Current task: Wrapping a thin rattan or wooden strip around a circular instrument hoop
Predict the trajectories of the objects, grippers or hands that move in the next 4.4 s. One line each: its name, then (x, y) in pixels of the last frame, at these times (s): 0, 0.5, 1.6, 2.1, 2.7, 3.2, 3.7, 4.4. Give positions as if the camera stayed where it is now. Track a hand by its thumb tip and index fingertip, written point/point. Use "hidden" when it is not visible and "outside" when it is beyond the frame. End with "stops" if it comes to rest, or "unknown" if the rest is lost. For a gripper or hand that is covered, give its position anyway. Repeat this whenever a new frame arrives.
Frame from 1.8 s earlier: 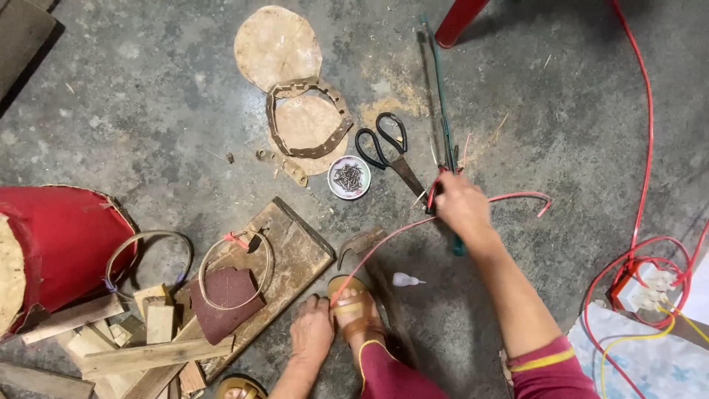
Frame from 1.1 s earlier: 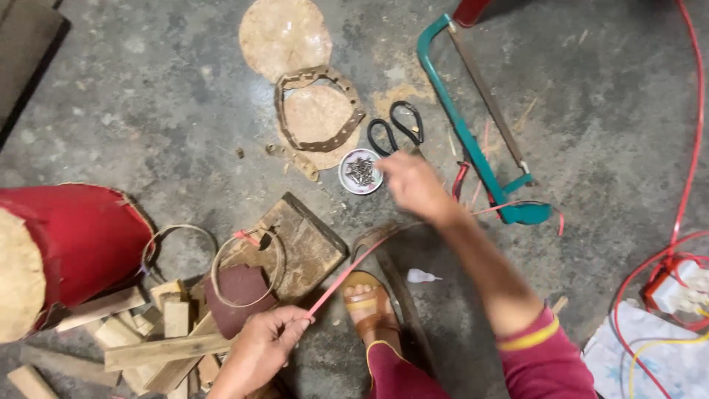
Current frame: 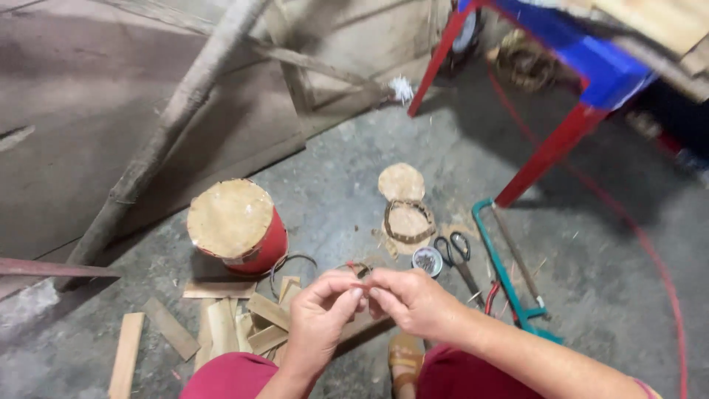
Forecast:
thin pink plastic strip: (364, 287) (374, 287) (420, 300) (411, 247) (394, 227) (410, 262) (391, 261) (417, 254)
left hand: (356, 297)/(362, 292) (374, 294)/(376, 296) (377, 248)/(379, 249) (343, 215)/(353, 217) (424, 256)/(425, 260) (357, 221)/(368, 227) (388, 253)/(390, 246) (403, 297)/(400, 298)
right hand: (377, 294)/(365, 299) (379, 286)/(376, 288) (389, 255)/(385, 255) (467, 281)/(466, 280) (427, 259)/(426, 265) (462, 276)/(462, 284) (406, 263)/(401, 264) (411, 226)/(412, 227)

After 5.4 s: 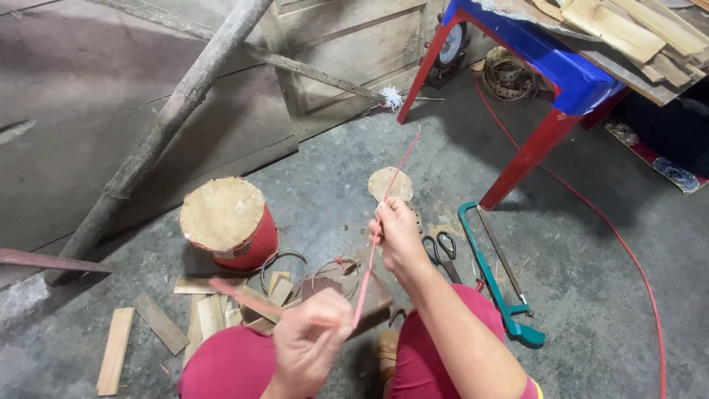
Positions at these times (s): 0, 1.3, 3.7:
thin pink plastic strip: (366, 279) (336, 256) (444, 361)
split-off pink strip: hidden (230, 253) (227, 357)
left hand: (353, 329)/(346, 328) (293, 263)/(301, 270) (76, 347)/(95, 338)
right hand: (380, 206)/(381, 211) (328, 285)/(324, 290) (695, 347)/(699, 350)

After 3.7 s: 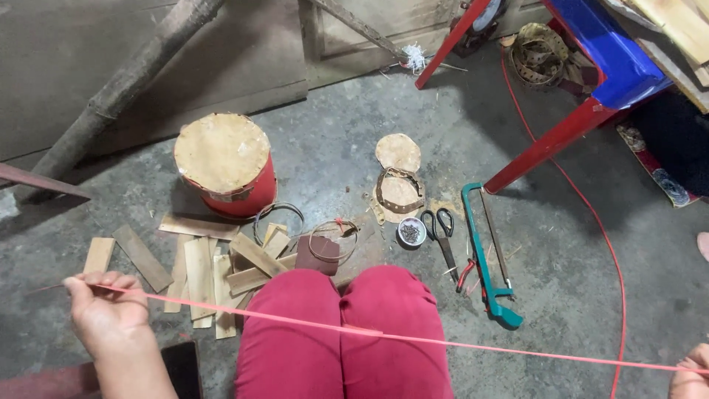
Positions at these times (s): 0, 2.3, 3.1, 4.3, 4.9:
thin pink plastic strip: (443, 342) (560, 253) (370, 278) (391, 203) (347, 246)
split-off pink strip: (222, 308) hidden (153, 313) stops
pale bamboo hoop with red tie: (332, 241) (332, 241) (332, 241) (344, 231) (331, 249)
left hand: (64, 280)/(85, 273) (151, 241)/(162, 259) (365, 279)/(371, 280) (332, 224)/(329, 217) (308, 245)/(315, 230)
right hand: (677, 359)/(681, 363) (651, 221)/(649, 216) (386, 300)/(371, 272) (410, 213)/(401, 207) (368, 256)/(365, 263)

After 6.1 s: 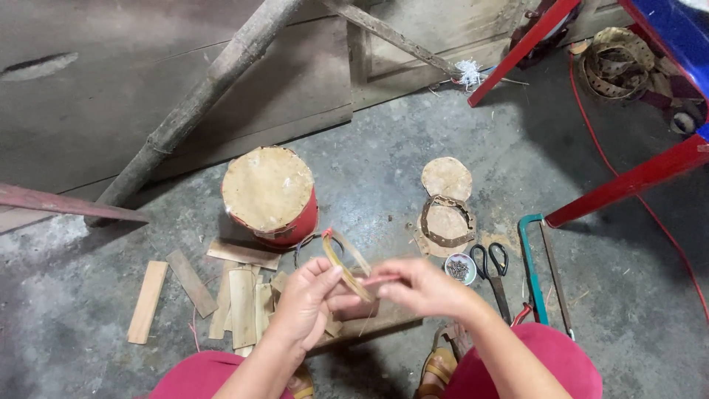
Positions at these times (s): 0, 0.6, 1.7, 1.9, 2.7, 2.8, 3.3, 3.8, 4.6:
thin pink plastic strip: (382, 279) (388, 262) (414, 252) (411, 275) (429, 280) (407, 264) (374, 276) stops
pale bamboo hoop with red tie: (349, 267) (364, 245) (375, 264) (369, 271) (363, 250) (359, 241) (380, 278) (374, 278) (382, 276)
left hand: (337, 268)/(338, 271) (369, 299)/(362, 267) (339, 290)/(356, 275) (336, 280)/(350, 266) (338, 278)/(351, 266) (339, 283)/(348, 278) (339, 272)/(365, 285) (331, 270)/(356, 289) (342, 283)/(359, 240)
right hand: (381, 289)/(369, 288) (389, 260)/(384, 271) (407, 250)/(396, 242) (408, 261)/(401, 258) (433, 237)/(411, 243) (422, 250)/(405, 258) (390, 278)/(382, 289) (388, 287)/(384, 296) (390, 293)/(388, 301)

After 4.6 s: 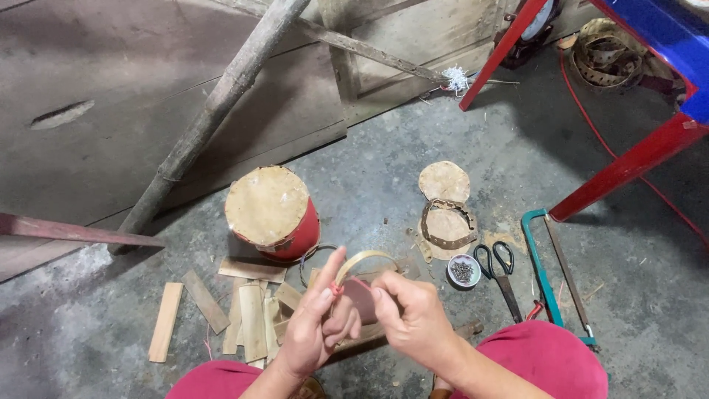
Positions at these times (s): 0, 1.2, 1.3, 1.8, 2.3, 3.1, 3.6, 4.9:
thin pink plastic strip: (359, 283) (368, 298) (367, 295) (367, 302) (375, 284) (362, 297) (363, 301) (361, 304)
pale bamboo hoop with red tie: (367, 280) (360, 274) (352, 272) (345, 273) (357, 265) (377, 275) (373, 269) (393, 276)
left hand: (330, 290)/(347, 248) (357, 316)/(364, 279) (358, 316)/(362, 279) (364, 317)/(366, 291) (352, 304)/(354, 278) (350, 304)/(363, 285) (360, 313)/(363, 286) (357, 309)/(367, 290)
right hand: (377, 297)/(375, 305) (379, 288)/(385, 301) (378, 289)/(370, 296) (378, 290)/(373, 303) (391, 286)/(398, 302) (375, 303)/(377, 316) (376, 305)/(370, 310) (384, 313)/(380, 317)

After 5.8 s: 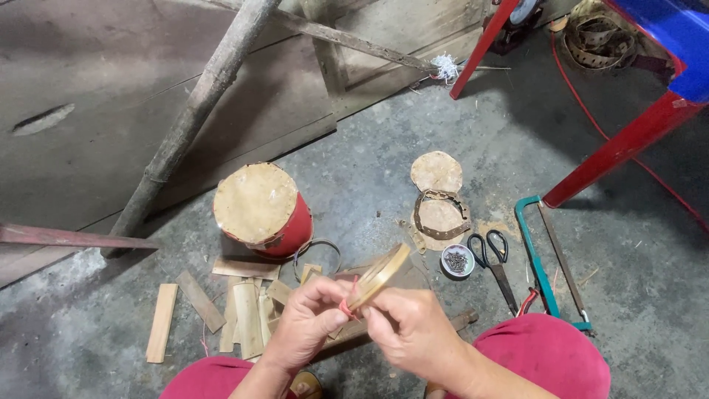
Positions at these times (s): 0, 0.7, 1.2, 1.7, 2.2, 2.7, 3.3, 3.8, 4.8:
thin pink plastic strip: (350, 308) (359, 307) (360, 315) (353, 307) (353, 307) (362, 305) (362, 283) (353, 306) (351, 295)
pale bamboo hoop with red tie: (377, 278) (355, 260) (352, 266) (345, 260) (355, 269) (332, 279) (354, 270) (339, 270) (325, 261)
left hand: (349, 318)/(346, 305) (361, 315)/(359, 308) (361, 322)/(356, 316) (353, 317)/(349, 313) (352, 315)/(360, 301) (345, 313)/(334, 316) (344, 307)/(358, 277) (360, 317)/(361, 292) (346, 307)/(346, 295)
right hand: (374, 316)/(349, 307) (391, 314)/(363, 299) (374, 315)/(365, 315) (380, 308)/(364, 302) (377, 306)/(376, 308) (377, 311)/(382, 318) (370, 284)/(370, 295) (373, 303)/(358, 305) (367, 298)/(362, 297)

